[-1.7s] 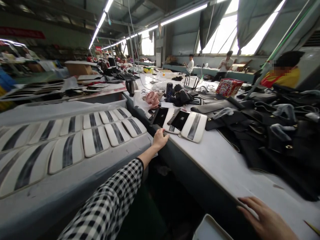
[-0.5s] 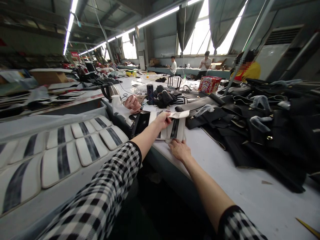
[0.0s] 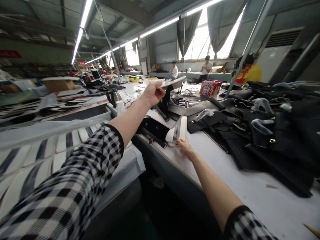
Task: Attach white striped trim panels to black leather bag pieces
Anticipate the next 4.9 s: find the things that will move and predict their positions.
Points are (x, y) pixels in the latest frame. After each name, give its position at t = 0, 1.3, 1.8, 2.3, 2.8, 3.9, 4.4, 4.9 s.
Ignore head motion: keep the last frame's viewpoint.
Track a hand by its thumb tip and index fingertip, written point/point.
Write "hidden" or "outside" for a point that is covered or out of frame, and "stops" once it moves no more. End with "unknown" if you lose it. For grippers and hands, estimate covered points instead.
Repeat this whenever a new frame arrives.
white striped panel with black lining: (171, 84) hidden hidden hidden outside outside outside outside
white striped panel with black lining: (177, 131) (186, 142) stops

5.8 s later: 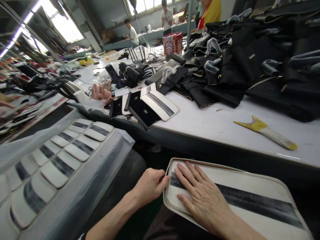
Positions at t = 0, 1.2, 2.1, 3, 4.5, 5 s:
white striped panel with black lining: (233, 199) (237, 200) (229, 194) (236, 204) (224, 197) (225, 194)
bag piece with raised white rim: (229, 208) (232, 209) (225, 202) (234, 216) (226, 205) (227, 200)
left hand: (171, 176)/(162, 187) (172, 173)/(166, 176) (173, 172)/(165, 178) (186, 188)/(187, 164) outside/(307, 238) outside/(313, 239)
right hand: (180, 193)/(175, 171) (183, 192)/(177, 170) (181, 192)/(177, 167) (220, 169)/(211, 173) unknown

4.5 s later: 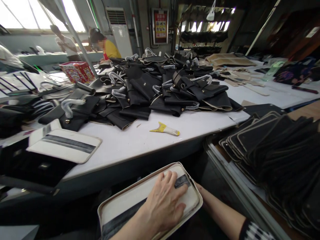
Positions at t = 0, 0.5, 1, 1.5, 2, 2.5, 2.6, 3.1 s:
left hand: (187, 206)/(188, 190) (191, 209)/(190, 188) (192, 210)/(188, 189) (188, 208)/(185, 188) (188, 210)/(185, 188) (188, 207)/(189, 178) (189, 209)/(189, 180) (185, 202)/(186, 184)

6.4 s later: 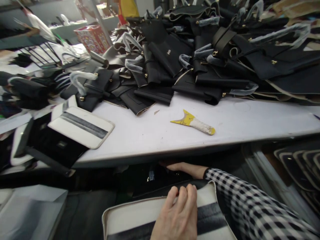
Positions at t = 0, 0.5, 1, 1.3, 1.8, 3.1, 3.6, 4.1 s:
white striped panel with black lining: (162, 223) outside outside outside outside outside outside outside
bag piece with raised white rim: (162, 191) (150, 203) (148, 204) (145, 205) (137, 213) outside outside (153, 208)
left hand: (193, 208)/(196, 190) (186, 223)/(190, 214) (130, 214)/(135, 207) (130, 216)/(134, 208) (125, 223)/(132, 211) (128, 210)/(136, 212) (116, 192)/(126, 193) (117, 230)/(118, 218)
right hand: (159, 161)/(160, 165) (155, 163)/(163, 178) (149, 175)/(163, 186) (145, 184)/(163, 191) (127, 193)/(147, 197) (107, 213)/(116, 214) (110, 223)/(114, 206) (178, 202)/(170, 189)

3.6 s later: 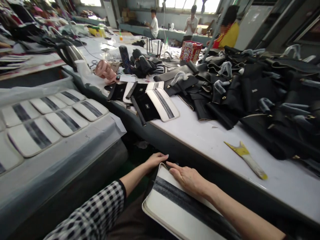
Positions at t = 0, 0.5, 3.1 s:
white striped panel with black lining: (182, 203) (195, 211) (188, 203)
bag piece with raised white rim: (150, 185) (196, 183) outside
left hand: (172, 156)/(171, 162) (176, 174)/(171, 170) outside
right hand: (172, 168)/(167, 162) (216, 195)/(206, 185) outside

